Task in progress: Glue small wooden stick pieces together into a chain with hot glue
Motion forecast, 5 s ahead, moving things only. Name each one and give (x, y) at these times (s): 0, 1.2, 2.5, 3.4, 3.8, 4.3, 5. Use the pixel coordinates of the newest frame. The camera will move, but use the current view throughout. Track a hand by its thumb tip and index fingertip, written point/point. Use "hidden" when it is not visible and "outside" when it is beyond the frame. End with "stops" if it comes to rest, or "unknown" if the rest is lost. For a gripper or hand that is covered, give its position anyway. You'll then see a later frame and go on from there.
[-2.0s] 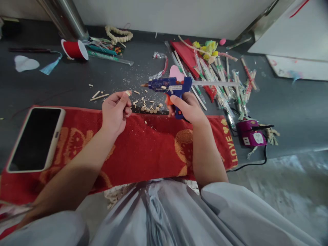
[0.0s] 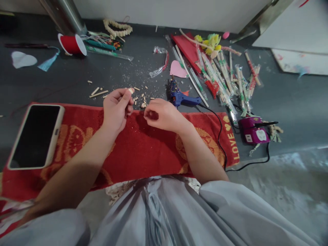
small cluster of glued wooden stick pieces: (131, 90) (145, 101) (147, 103) (147, 104) (146, 101) (147, 103) (148, 105)
short wooden stick piece: (145, 115) (150, 102) (149, 104) (149, 104) (148, 103) hidden hidden
left hand: (134, 87)/(132, 93) (146, 99)/(146, 101) (146, 105)/(146, 103) (147, 105)/(146, 105) (149, 99)/(145, 104) (150, 102)/(148, 105) (151, 106)/(148, 106)
right hand: (147, 117)/(147, 120) (151, 103)/(155, 100) (146, 104)/(156, 100) (150, 105)/(155, 102) (145, 100)/(149, 103) (144, 104)/(149, 104) (144, 106)/(151, 106)

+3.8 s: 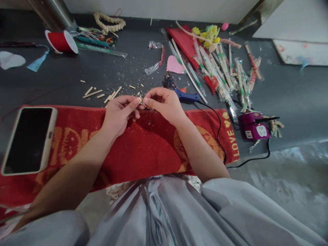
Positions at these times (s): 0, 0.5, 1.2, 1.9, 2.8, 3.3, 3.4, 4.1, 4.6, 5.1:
left hand: (143, 98)/(140, 103) (144, 101)/(143, 104) (145, 105)/(143, 105) (140, 104)/(141, 103) stops
right hand: (139, 100)/(144, 102) (139, 103)/(145, 103) (138, 106)/(146, 105) (141, 104)/(140, 102) (145, 100)/(141, 93) (146, 94)/(153, 97) (143, 98)/(148, 102) (139, 107)/(142, 105) stops

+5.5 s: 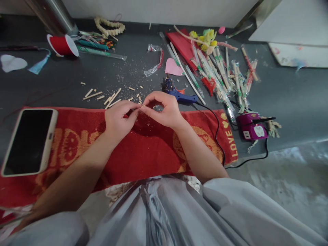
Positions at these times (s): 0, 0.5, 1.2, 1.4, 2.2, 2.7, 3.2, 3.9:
small cluster of glued wooden stick pieces: (141, 107) (142, 106) (153, 91) (152, 92) (148, 97) (142, 102) (140, 104) (142, 101)
left hand: (139, 108)/(142, 109) (140, 109)/(141, 110) (126, 94)/(124, 98) (128, 97)/(124, 103) (127, 103)/(131, 93) (139, 106)/(140, 103) (138, 106)/(138, 109) (124, 96)/(127, 100)
right hand: (139, 108)/(144, 108) (141, 104)/(144, 108) (154, 88)/(153, 93) (151, 89)/(151, 91) (146, 96)/(146, 95) (141, 102)/(141, 101) (142, 104)/(140, 105) (143, 101)/(142, 100)

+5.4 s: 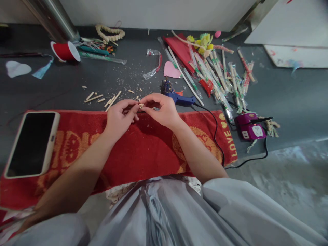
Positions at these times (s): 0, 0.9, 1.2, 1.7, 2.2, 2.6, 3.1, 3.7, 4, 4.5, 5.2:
right hand: (142, 107)/(139, 105) (139, 108)/(141, 109) (139, 107)/(142, 110) (142, 107)/(143, 106) (142, 107)/(144, 107) (143, 106)/(143, 107) (141, 106)/(144, 106) (143, 107)/(141, 107) (162, 93)/(159, 91) (182, 103)/(182, 96) (181, 99)/(178, 90)

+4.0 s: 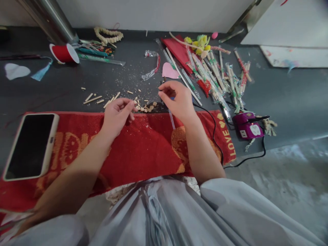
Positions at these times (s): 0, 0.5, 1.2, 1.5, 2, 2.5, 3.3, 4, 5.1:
blue hot glue gun: (169, 96) (172, 98) (172, 93) (180, 77) (175, 88) (170, 93) (170, 94) (171, 94) (172, 96)
small cluster of glued wooden stick pieces: (135, 103) (135, 102) (137, 102) (136, 103) (130, 99) stops
left hand: (135, 103)/(134, 106) (134, 102)/(133, 105) (136, 104)/(135, 104) (137, 104)/(135, 105) (130, 97)/(129, 101) (130, 97)/(129, 101) (133, 100)/(131, 101) (133, 98)/(131, 102) (132, 98)/(129, 101)
right hand: (160, 94)/(158, 91) (180, 104)/(181, 96) (180, 100)/(177, 90) (176, 92)/(175, 84) (165, 94)/(165, 105) (161, 101)/(162, 112) (161, 102)/(166, 115) (162, 102)/(166, 113) (161, 104)/(161, 115)

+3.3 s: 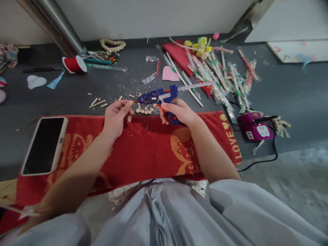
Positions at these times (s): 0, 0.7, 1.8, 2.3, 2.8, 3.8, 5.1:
blue hot glue gun: (162, 96) (161, 97) (161, 98) (163, 96) (170, 97) (168, 103) (168, 103)
right hand: (158, 104)/(163, 116) (159, 104)/(164, 115) (158, 106)/(159, 117) (159, 103)/(160, 113) (175, 105)/(173, 96) (145, 100)/(143, 102) (139, 105)/(140, 106)

